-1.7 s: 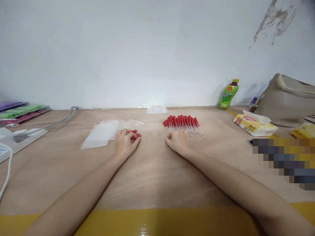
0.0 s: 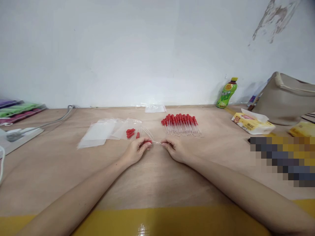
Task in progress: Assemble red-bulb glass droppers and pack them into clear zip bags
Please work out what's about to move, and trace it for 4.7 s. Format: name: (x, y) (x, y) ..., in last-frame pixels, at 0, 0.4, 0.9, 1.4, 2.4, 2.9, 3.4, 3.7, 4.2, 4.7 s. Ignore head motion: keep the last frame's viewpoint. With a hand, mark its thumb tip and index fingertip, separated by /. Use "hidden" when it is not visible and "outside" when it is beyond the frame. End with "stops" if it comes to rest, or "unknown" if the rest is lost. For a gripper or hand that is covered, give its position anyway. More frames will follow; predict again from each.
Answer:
red rubber bulb: (148, 142) (150, 147) (150, 149) (152, 150) hidden hidden hidden hidden hidden hidden
clear glass dropper tube: (157, 143) (159, 145) (159, 149) (159, 149) hidden hidden hidden hidden hidden hidden
red rubber bulb: (138, 135) (138, 135) (138, 135) (138, 135) (138, 135) (138, 135) (137, 134) (138, 132) (150, 148) (151, 145)
clear glass dropper tube: hidden hidden hidden hidden hidden hidden (150, 132) (155, 135) (163, 148) (163, 144)
left hand: (151, 143)/(151, 143) (152, 148)/(154, 149) (154, 151)/(154, 150) (154, 152)/(156, 150) (143, 141)/(141, 134) (143, 141)/(141, 134) (140, 137)/(136, 136) (137, 135)/(135, 135) (152, 152)/(153, 146) (152, 147)/(153, 146)
right hand: (164, 144)/(161, 146) (165, 145)/(162, 147) (164, 147)/(166, 153) (162, 149)/(163, 156) (167, 124)/(169, 128) (162, 124)/(166, 129) (152, 133)/(155, 136) (159, 137)/(161, 140) (169, 150)/(172, 145) (169, 145)/(170, 146)

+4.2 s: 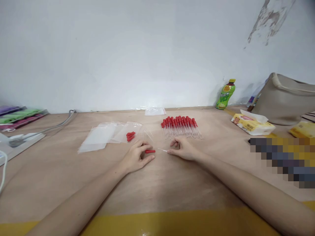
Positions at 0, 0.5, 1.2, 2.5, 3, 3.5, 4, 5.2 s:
red rubber bulb: (150, 151) (151, 148) (151, 150) (152, 153) (153, 155) (153, 153) (163, 120) (160, 125)
clear glass dropper tube: (163, 151) (163, 146) (161, 150) (162, 152) (162, 154) (161, 153) (168, 126) hidden
left hand: (152, 155)/(154, 149) (152, 149)/(153, 148) (154, 151)/(154, 151) (155, 156)/(156, 153) (157, 158)/(158, 156) (156, 155)/(158, 153) (151, 150)/(151, 150) (136, 137)/(136, 133)
right hand: (169, 152)/(172, 147) (169, 148)/(170, 149) (167, 150)/(166, 152) (168, 152)/(167, 153) (166, 153)/(167, 158) (164, 152)/(167, 160) (167, 126)/(169, 132) (155, 141)/(157, 144)

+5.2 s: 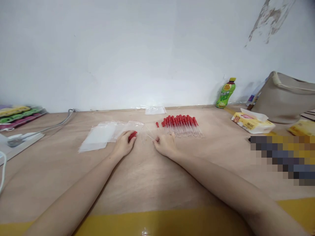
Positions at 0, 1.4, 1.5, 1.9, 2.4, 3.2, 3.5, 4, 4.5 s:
red rubber bulb: (133, 134) (157, 151) (153, 146) (154, 146) (156, 153) (154, 152) (154, 154) (154, 151) (166, 122)
clear glass dropper tube: (152, 138) (166, 143) (166, 145) (163, 147) (164, 152) (163, 151) (163, 153) (162, 151) (169, 129)
left hand: (136, 136)/(137, 132) (157, 150)/(158, 150) (155, 148)/(156, 148) (156, 148)/(156, 147) (158, 154)/(159, 155) (157, 155)/(158, 153) (157, 157)/(159, 154) (156, 152)/(157, 146) (151, 148)/(152, 149)
right hand: (156, 141)/(158, 144) (172, 145)/(169, 145) (172, 146)/(168, 146) (169, 150)/(166, 149) (169, 152)/(164, 153) (170, 151)/(168, 153) (168, 152)/(167, 156) (169, 152)/(168, 154) (168, 128)/(170, 133)

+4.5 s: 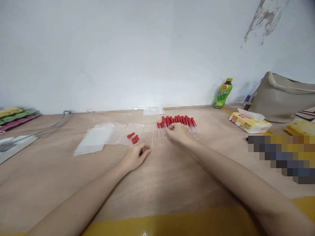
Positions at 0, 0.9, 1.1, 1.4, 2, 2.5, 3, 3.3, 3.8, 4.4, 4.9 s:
red rubber bulb: (135, 138) (134, 138) (134, 137) (135, 136) (151, 148) (152, 148) (155, 156) (155, 157) (155, 158) (167, 123) hidden
clear glass dropper tube: hidden hidden hidden (166, 147) (166, 146) (162, 149) (163, 155) (163, 156) (163, 157) (172, 128) hidden
left hand: (150, 150)/(150, 150) (137, 139)/(136, 138) (137, 139)/(135, 139) (137, 138)/(136, 137) (152, 150)/(152, 147) (155, 151)/(155, 149) (157, 157)/(158, 158) (158, 159)/(159, 158) (157, 159)/(160, 158) (143, 142)/(141, 137) (139, 139)/(135, 136)
right hand: (167, 129)/(169, 134) (159, 131)/(160, 135) (164, 139)/(165, 143) (172, 150)/(175, 149) (172, 147)/(172, 148) (168, 151)/(168, 152) (169, 153)/(168, 155) (168, 154)/(169, 158) (166, 155)/(169, 161) (170, 128)/(173, 133) (163, 127)/(165, 131)

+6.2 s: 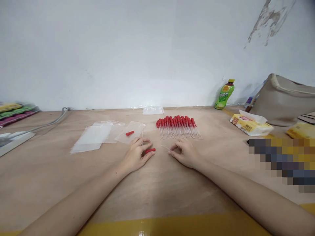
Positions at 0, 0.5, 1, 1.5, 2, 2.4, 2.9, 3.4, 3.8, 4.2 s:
red rubber bulb: (151, 150) (152, 147) (154, 151) (154, 153) (153, 155) (153, 156) (160, 137) (178, 119) hidden hidden
clear glass dropper tube: (166, 148) (162, 149) (162, 152) (162, 153) (162, 154) (161, 156) (168, 142) hidden hidden hidden
left hand: (153, 151)/(154, 147) (154, 149)/(155, 148) (154, 152)/(157, 153) (155, 155)/(157, 154) (155, 157)/(156, 156) (155, 158)/(157, 157) (145, 143)/(145, 136) (137, 138)/(134, 132) (139, 139)/(137, 136) (136, 138)/(138, 139)
right hand: (170, 151)/(173, 151) (169, 150)/(169, 151) (168, 151)/(165, 154) (168, 152)/(166, 155) (168, 153)/(167, 156) (165, 155)/(167, 160) (173, 144)/(171, 147) (177, 122)/(178, 126) (164, 130)/(166, 132) (146, 149)/(144, 144)

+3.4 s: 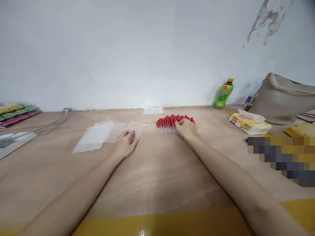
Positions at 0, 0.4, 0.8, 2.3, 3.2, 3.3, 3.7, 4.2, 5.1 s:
red rubber bulb: (132, 132) (135, 134) (137, 135) (155, 148) (153, 150) (152, 149) (153, 151) (154, 153) (165, 116)
clear glass dropper tube: (145, 136) (145, 136) (147, 137) (164, 149) (162, 149) (162, 148) (163, 151) (163, 153) (167, 124)
left hand: (138, 138)/(134, 132) (139, 139)/(138, 136) (137, 138)/(139, 138) (156, 151)/(157, 148) (156, 152)/(157, 150) (155, 151)/(156, 148) (156, 154)/(157, 152) (156, 155)/(157, 154) (144, 142)/(139, 135)
right hand: (177, 122)/(178, 126) (164, 130)/(166, 132) (147, 148)/(145, 144) (170, 151)/(168, 151) (167, 150)/(164, 150) (168, 150)/(165, 149) (168, 150)/(167, 153) (165, 152)/(166, 157) (167, 123)/(169, 128)

